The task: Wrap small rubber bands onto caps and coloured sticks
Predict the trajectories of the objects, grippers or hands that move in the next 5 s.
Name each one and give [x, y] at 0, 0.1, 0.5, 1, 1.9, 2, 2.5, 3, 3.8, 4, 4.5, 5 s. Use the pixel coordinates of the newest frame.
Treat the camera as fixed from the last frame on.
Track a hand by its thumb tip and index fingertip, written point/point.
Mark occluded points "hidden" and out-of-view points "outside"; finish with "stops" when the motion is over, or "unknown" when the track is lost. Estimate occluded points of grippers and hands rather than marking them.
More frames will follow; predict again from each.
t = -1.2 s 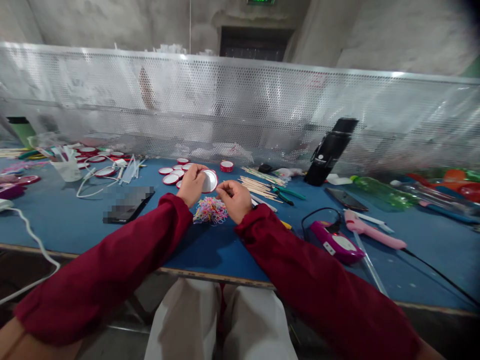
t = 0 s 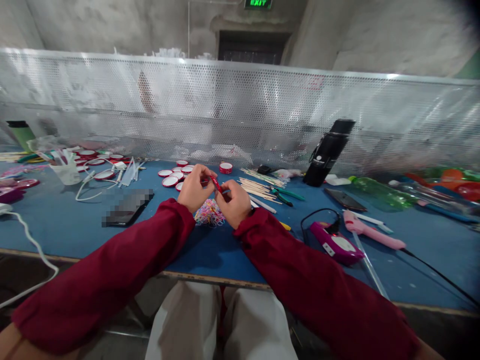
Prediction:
left hand: [213, 182]/[209, 176] [214, 184]/[212, 177] [210, 184]/[213, 179] [208, 183]/[212, 178] [219, 191]/[226, 184] [220, 192]/[227, 185] [219, 184]/[218, 181] [215, 182]/[216, 182] [212, 181]/[213, 179] [211, 180]/[211, 178] [210, 183]/[210, 181] [210, 185]/[211, 182]
right hand: [218, 192]/[220, 192] [218, 191]/[217, 191] [218, 193]/[215, 194] [217, 194]/[212, 190] [220, 191]/[220, 192] [220, 191]/[221, 193] [219, 188]/[217, 186] [224, 190]/[218, 179] [217, 202]/[218, 183] [216, 201]/[219, 186] [217, 205]/[219, 187] [217, 206]/[218, 187]

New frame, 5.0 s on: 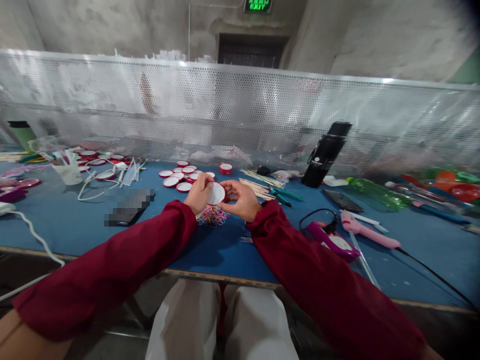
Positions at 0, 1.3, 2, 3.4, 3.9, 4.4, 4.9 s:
left hand: [211, 185]/[212, 183] [219, 184]/[219, 190] [215, 181]/[219, 185] [213, 173]/[217, 187] [213, 174]/[219, 186] [216, 178]/[223, 188] [219, 178]/[226, 191]
right hand: [218, 206]/[218, 188] [222, 190]/[222, 192] [225, 186]/[222, 190] [220, 190]/[223, 190] [220, 190]/[218, 191] [221, 185]/[218, 187] [221, 185]/[222, 189]

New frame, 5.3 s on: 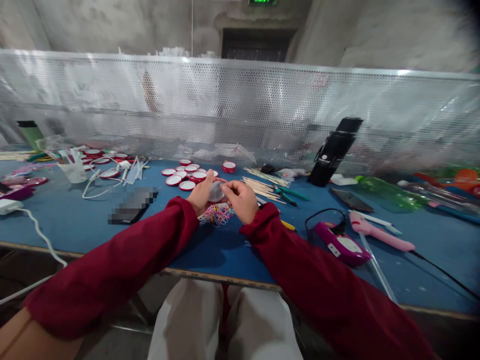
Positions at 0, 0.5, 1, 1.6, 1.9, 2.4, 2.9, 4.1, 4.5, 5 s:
red cap with white inside: [216, 191] [209, 185] [207, 183] [207, 183] [207, 183] [213, 185] [204, 174] [207, 180] [205, 182] [214, 191]
left hand: [215, 171]/[226, 183] [199, 166]/[219, 174] [196, 165]/[216, 171] [197, 166]/[214, 171] [199, 165]/[214, 172] [213, 168]/[223, 176] [209, 168]/[209, 165] [199, 166]/[216, 175] [211, 179]/[214, 176] [210, 173]/[222, 186]
right hand: [222, 186]/[223, 190] [218, 193]/[219, 195] [218, 193]/[218, 196] [218, 194]/[218, 195] [218, 191]/[219, 194] [219, 188]/[225, 192] [220, 182]/[222, 185] [228, 180]/[224, 180] [227, 188]/[224, 187] [225, 200]/[222, 199]

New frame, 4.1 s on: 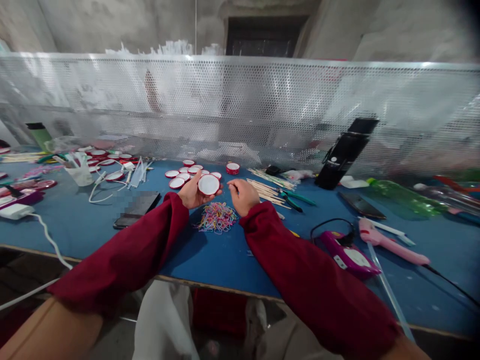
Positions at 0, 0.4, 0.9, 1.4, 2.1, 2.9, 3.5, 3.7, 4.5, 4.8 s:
red cap with white inside: [209, 185] [207, 187] [216, 196] [212, 191] [209, 189] [209, 188] [214, 197] [215, 199] [213, 193] [209, 191]
left hand: [201, 170]/[219, 179] [213, 184]/[216, 180] [212, 178]/[225, 191] [213, 179]/[220, 185] [213, 182]/[216, 184] [214, 182]/[213, 178] [219, 193]/[223, 194] [223, 191]/[223, 196] [218, 191]/[216, 190] [216, 187]/[213, 187]
right hand: [231, 185]/[227, 185] [230, 193]/[227, 191] [227, 204]/[224, 203] [227, 194]/[227, 196] [226, 197]/[228, 198] [219, 210]/[221, 211] [222, 202]/[225, 202] [222, 199]/[227, 199] [221, 193]/[223, 194] [218, 195]/[214, 195]

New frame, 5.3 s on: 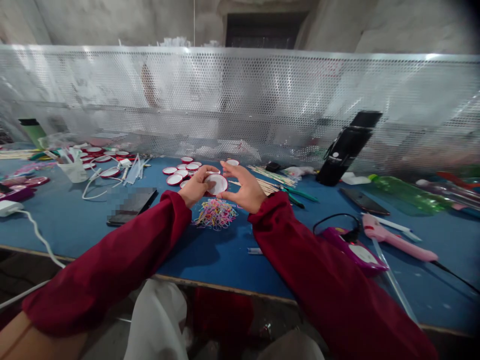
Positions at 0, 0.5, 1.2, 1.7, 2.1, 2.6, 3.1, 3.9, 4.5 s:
left hand: [218, 184]/[218, 173] [223, 189]/[223, 177] [223, 186]/[216, 175] [222, 187]/[217, 176] [222, 186]/[217, 175] [222, 185]/[216, 174] [221, 181]/[216, 172] [222, 183]/[219, 181] [210, 171]/[210, 173]
right hand: [216, 197]/[220, 163] [215, 205]/[219, 175] [214, 205]/[218, 178] [214, 207]/[218, 175] [214, 205]/[217, 175] [215, 200]/[218, 177] [231, 182]/[233, 178] [220, 187]/[223, 189] [226, 182]/[227, 187]

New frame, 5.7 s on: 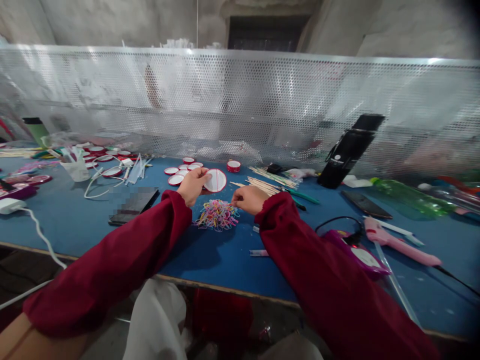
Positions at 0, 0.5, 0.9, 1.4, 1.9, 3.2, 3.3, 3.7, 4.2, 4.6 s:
right hand: [236, 204]/[233, 205] [232, 204]/[229, 203] [228, 204]/[227, 204] [229, 202]/[226, 201] [232, 204]/[228, 203] [231, 198]/[229, 198] [231, 197]/[229, 197] [228, 202]/[227, 202] [231, 206]/[227, 205] [224, 213]/[219, 212]

